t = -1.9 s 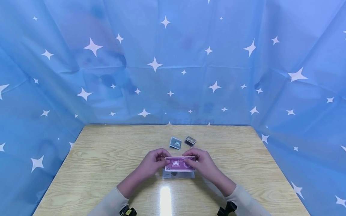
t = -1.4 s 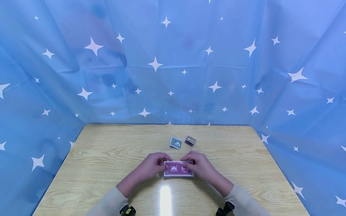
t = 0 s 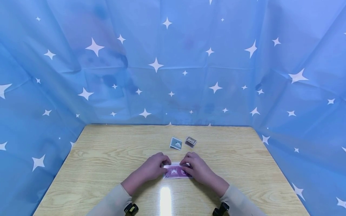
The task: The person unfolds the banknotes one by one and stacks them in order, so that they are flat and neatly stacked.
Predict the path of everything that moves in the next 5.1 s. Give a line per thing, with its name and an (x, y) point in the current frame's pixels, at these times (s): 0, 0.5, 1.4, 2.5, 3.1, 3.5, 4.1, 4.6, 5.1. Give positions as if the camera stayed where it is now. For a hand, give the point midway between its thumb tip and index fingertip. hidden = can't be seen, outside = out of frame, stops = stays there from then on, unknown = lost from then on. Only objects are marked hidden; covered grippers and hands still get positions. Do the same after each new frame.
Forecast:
gray-green banknote: (176, 143) (176, 143) (176, 143) (176, 143) (176, 143) (176, 143) (176, 145) (176, 147) (176, 152)
left hand: (173, 169) (173, 169) (175, 155) (180, 142) (180, 144) (179, 144) (178, 145) (178, 143) (180, 148)
right hand: (185, 167) (185, 167) (187, 155) (181, 144) (181, 145) (181, 145) (181, 142) (181, 142) (183, 147)

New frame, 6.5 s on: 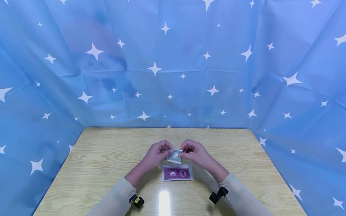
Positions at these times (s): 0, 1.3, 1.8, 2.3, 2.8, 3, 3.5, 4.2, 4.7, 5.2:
gray-green banknote: (175, 157) (178, 158) (179, 167) (178, 171) stops
left hand: (177, 151) (175, 152) (174, 163) (172, 167) (171, 169) (171, 169) (171, 170) (173, 167) (181, 150) (189, 140)
right hand: (184, 153) (187, 153) (187, 162) (187, 166) (186, 168) (186, 168) (186, 169) (188, 165) (197, 149) (197, 142)

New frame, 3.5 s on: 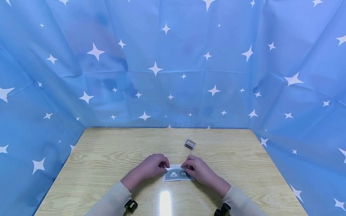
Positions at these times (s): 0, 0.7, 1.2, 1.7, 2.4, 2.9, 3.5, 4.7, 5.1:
beige banknote: (190, 145) (190, 145) (190, 145) (190, 145) (190, 144) (190, 144) (190, 145) (182, 152) (182, 153)
left hand: (172, 170) (174, 167) (182, 150) (190, 140) (194, 142) (194, 145) (192, 143) (184, 153) (182, 154)
right hand: (186, 169) (189, 165) (197, 149) (198, 142) (195, 144) (195, 145) (195, 143) (188, 147) (186, 149)

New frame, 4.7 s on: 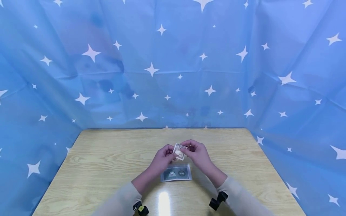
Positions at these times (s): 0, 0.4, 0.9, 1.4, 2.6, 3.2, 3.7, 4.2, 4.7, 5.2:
beige banknote: (180, 152) (179, 153) (179, 156) (177, 155) (175, 156) (175, 157) (175, 157) (175, 157) (177, 157) (179, 157)
right hand: (185, 147) (184, 149) (180, 150) (183, 150) (182, 153) stops

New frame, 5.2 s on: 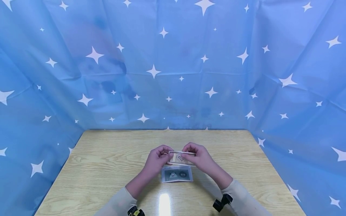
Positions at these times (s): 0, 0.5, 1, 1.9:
beige banknote: (180, 158) (179, 158) (177, 161) (178, 172)
left hand: (178, 153) (174, 155) (173, 159) (173, 169)
right hand: (186, 154) (187, 154) (188, 156) (188, 167)

